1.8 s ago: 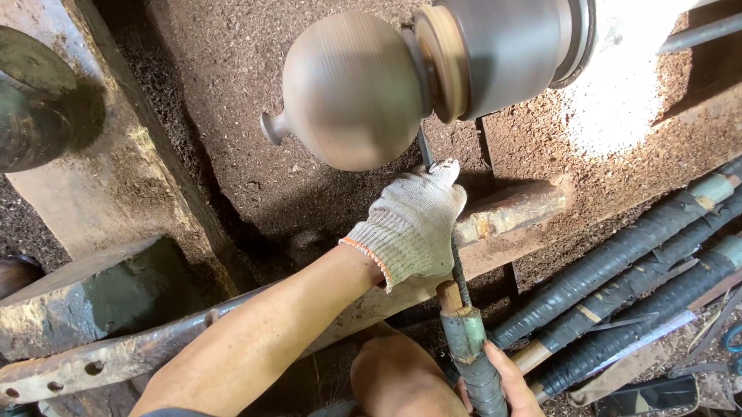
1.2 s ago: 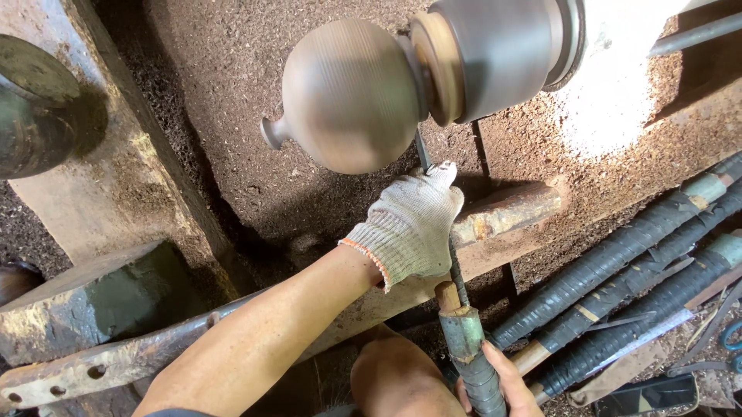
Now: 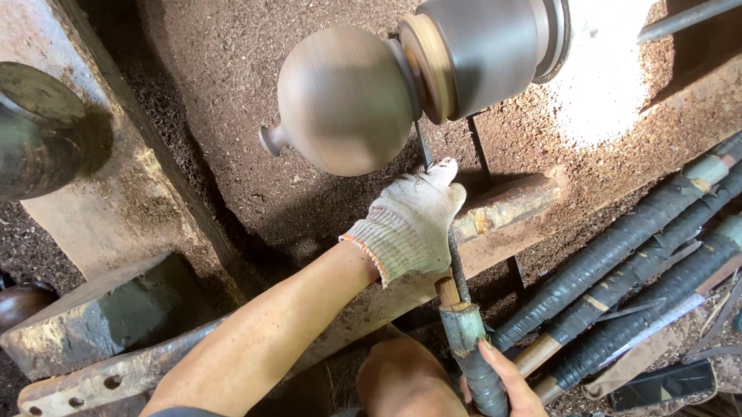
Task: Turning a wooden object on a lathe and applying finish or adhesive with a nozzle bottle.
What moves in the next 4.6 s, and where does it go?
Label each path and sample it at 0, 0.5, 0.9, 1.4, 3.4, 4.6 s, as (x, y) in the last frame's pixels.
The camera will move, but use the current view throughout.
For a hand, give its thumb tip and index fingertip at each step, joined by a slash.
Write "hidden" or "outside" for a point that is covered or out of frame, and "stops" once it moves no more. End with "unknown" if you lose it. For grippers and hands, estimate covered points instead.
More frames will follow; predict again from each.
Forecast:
long turning chisel with tape-wrapped handle: (461, 317) (465, 318) (466, 318) (463, 318) hidden (523, 272)
long wooden tool rest bar with holes: (209, 330) (209, 330) (209, 330) (209, 330) (314, 311) (328, 280)
left hand: (436, 248)/(437, 217) (437, 247)/(438, 218) (437, 248)/(439, 218) (438, 247)/(441, 219) (438, 274)/(398, 232) (486, 215)/(476, 192)
right hand: (469, 406)/(484, 349) (496, 367)/(484, 358) (498, 352)/(477, 369) (489, 378)/(479, 347) unknown

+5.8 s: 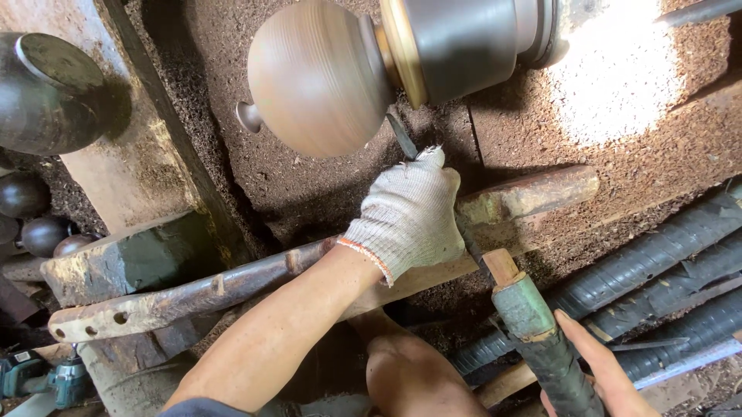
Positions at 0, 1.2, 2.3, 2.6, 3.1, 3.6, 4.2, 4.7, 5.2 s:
long turning chisel with tape-wrapped handle: (516, 295) (508, 300) (522, 303) (500, 299) (505, 303) (519, 299) (515, 300) stops
left hand: (449, 230)/(439, 204) (445, 234)/(439, 209) (447, 253)/(434, 221) (441, 237)/(441, 202) (442, 239)/(440, 210) (450, 248)/(438, 212) (452, 250)/(444, 214) (446, 248)/(447, 213) (450, 258)/(442, 219)
right hand: (557, 405)/(567, 323) (539, 395)/(553, 325) (569, 408)/(567, 328) (514, 413)/(543, 317) (521, 415)/(549, 317) outside/(566, 316) outside/(551, 316) outside/(552, 322) outside/(555, 320)

